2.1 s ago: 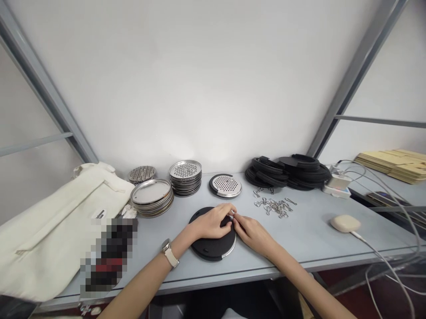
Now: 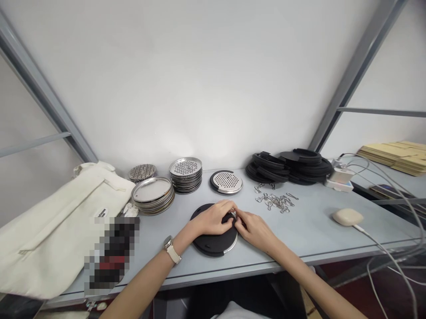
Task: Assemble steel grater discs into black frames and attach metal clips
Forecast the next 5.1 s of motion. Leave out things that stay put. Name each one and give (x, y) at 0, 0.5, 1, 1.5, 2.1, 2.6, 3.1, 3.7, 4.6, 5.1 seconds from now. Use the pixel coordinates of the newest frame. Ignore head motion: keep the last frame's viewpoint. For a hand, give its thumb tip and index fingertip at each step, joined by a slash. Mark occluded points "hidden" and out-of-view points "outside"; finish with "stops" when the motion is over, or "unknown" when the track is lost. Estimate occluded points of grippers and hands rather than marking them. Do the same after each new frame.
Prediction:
right hand: (238, 219)/(232, 216) (238, 220)/(233, 218) (236, 218)/(231, 217) (236, 218)/(233, 221) (236, 219)/(235, 223) (236, 219)/(231, 218) (236, 220)/(235, 224) (236, 220)/(235, 225) (237, 219)/(237, 224) (237, 218)/(239, 225)

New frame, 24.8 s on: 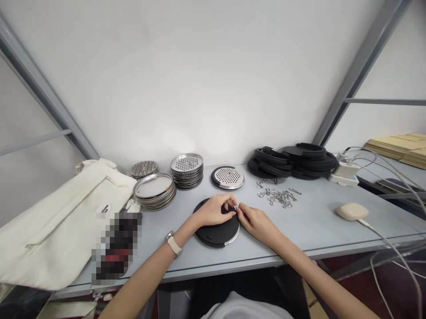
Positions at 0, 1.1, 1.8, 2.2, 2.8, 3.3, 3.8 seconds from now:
left hand: (234, 213)/(236, 207) (230, 213)/(230, 207) (228, 214)/(223, 215) (229, 216)/(223, 214) (230, 216)/(225, 216) (231, 218)/(226, 216) (231, 217)/(228, 211)

